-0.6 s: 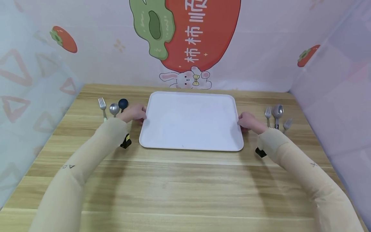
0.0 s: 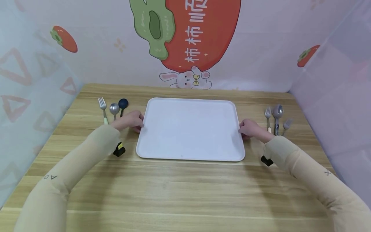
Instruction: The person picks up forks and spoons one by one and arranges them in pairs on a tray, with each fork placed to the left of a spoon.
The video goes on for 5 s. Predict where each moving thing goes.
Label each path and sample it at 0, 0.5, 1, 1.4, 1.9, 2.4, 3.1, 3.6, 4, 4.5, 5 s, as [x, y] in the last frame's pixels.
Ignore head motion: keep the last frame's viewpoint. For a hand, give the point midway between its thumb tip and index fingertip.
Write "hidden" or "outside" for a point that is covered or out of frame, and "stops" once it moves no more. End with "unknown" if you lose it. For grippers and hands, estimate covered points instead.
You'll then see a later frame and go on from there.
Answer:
white rectangular tray: [191, 128] [191, 133] [189, 137] stops
left hand: [139, 124] [139, 128] [137, 132] [137, 132] [137, 132] [130, 130] [114, 119] [107, 114] [104, 116] [103, 123] [104, 124]
right hand: [238, 132] [237, 136] [237, 140] stops

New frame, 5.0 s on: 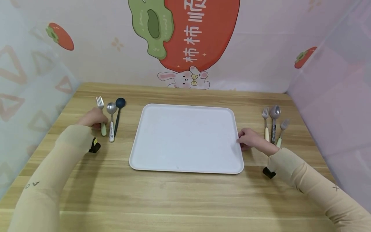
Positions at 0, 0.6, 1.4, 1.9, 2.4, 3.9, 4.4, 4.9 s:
large green-handled fork: [102, 117] [104, 117] [132, 124] [144, 129] [147, 134] stops
left hand: [100, 123] [103, 124] [128, 127] [139, 132] [143, 137] [128, 119] [116, 117] [113, 118]

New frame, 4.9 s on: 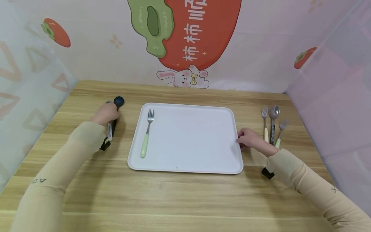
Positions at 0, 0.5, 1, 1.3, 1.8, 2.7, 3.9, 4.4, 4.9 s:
black spoon: [116, 117] [117, 117] [123, 122] [131, 124] [145, 128] [156, 133] [160, 132] stops
left hand: [111, 117] [113, 119] [120, 123] [127, 123] [142, 128] [152, 129] [155, 129] [151, 131] [139, 122]

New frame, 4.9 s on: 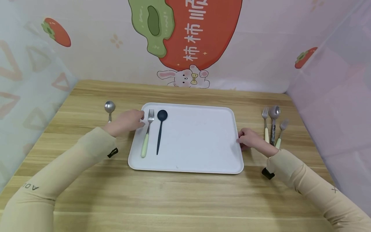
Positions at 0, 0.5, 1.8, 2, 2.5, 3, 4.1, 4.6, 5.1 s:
cream-handled fork: [266, 128] [266, 128] [266, 128] [266, 128] [266, 127] [265, 128] [255, 131] [246, 133] [238, 135]
right hand: [235, 140] [235, 140] [263, 126] [265, 125] [265, 128] [264, 129] [252, 129] [244, 133] [235, 135]

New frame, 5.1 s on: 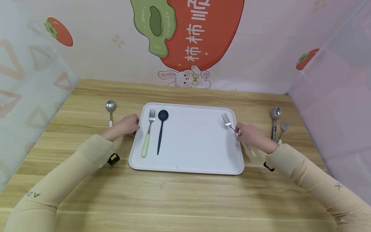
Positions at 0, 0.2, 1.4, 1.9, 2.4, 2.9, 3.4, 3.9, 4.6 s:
cream-handled fork: [239, 135] [235, 136] [202, 138] [190, 136] [181, 135] [176, 136] stops
right hand: [235, 136] [232, 136] [199, 138] [187, 134] [178, 133] [173, 134] stops

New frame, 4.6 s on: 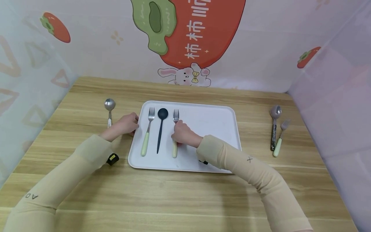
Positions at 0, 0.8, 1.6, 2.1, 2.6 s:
right hand: [173, 132] [174, 132] [200, 142] [218, 135] [245, 122]

